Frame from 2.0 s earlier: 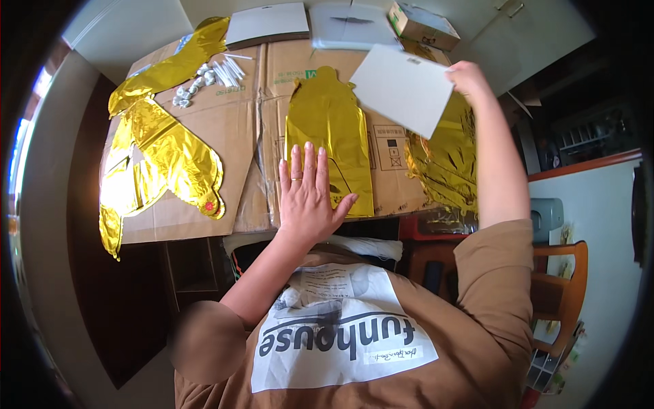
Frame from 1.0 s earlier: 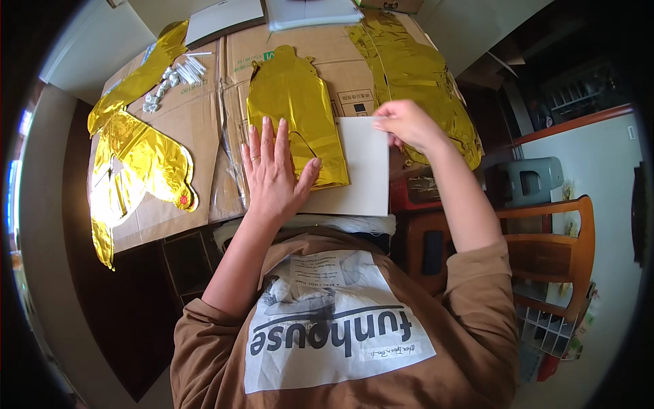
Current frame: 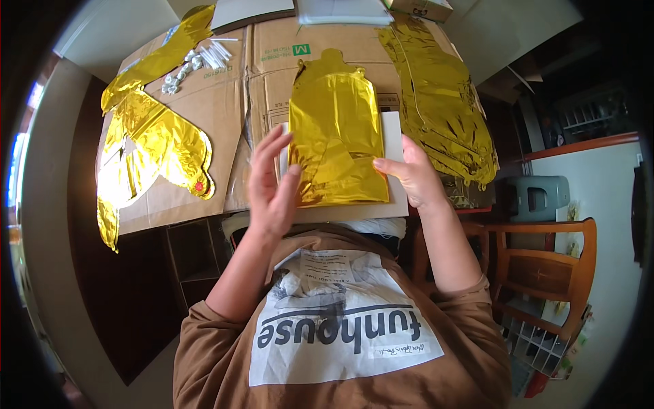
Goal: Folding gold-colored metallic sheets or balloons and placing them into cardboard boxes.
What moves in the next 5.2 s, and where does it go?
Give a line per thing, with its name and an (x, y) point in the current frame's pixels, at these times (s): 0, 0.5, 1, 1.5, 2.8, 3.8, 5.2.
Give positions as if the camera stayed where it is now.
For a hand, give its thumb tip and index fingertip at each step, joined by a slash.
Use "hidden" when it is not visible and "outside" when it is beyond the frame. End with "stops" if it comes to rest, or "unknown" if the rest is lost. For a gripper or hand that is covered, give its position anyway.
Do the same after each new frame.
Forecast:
gold foil balloon: (336, 135) (315, 194) (331, 231) (335, 293) (327, 161) (324, 142) (323, 138)
white backing card with hang slot: (344, 169) (330, 229) (334, 263) (337, 285) (333, 171) (333, 154) (332, 152)
left hand: (294, 167)/(287, 134) (279, 211)/(260, 177) (289, 250)/(290, 213) (291, 281)/(295, 262) (276, 140)/(275, 145) (321, 150)/(297, 107) (335, 155)/(308, 105)
right hand: (374, 161)/(374, 135) (367, 219)/(363, 187) (382, 236)/(377, 202) (394, 281)/(394, 266) (356, 133)/(353, 131) (366, 111)/(385, 88) (382, 178)/(371, 194)

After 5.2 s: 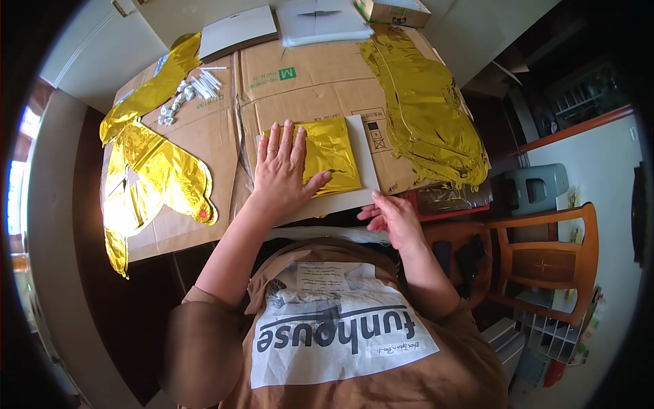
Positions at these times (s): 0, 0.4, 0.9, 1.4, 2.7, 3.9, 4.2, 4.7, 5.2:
gold foil balloon: (316, 158) (317, 159) (318, 159) (318, 161) (314, 160) (304, 164) (303, 165) (306, 162) (300, 167)
white backing card with hang slot: (326, 170) (348, 180) (431, 110) (317, 149) (308, 165) stops
right hand: (375, 191)/(366, 207) (401, 196)/(392, 204) (474, 146)/(466, 148) (364, 163)/(377, 171) (360, 167)/(365, 160) (317, 151)/(325, 110) stops

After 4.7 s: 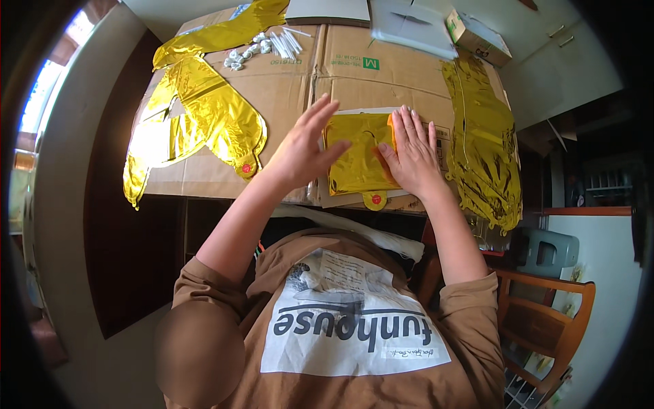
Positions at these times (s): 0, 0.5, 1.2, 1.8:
left hand: (341, 142)/(332, 101) (337, 166)/(341, 142) (334, 181)/(337, 161) (334, 178)/(343, 160)

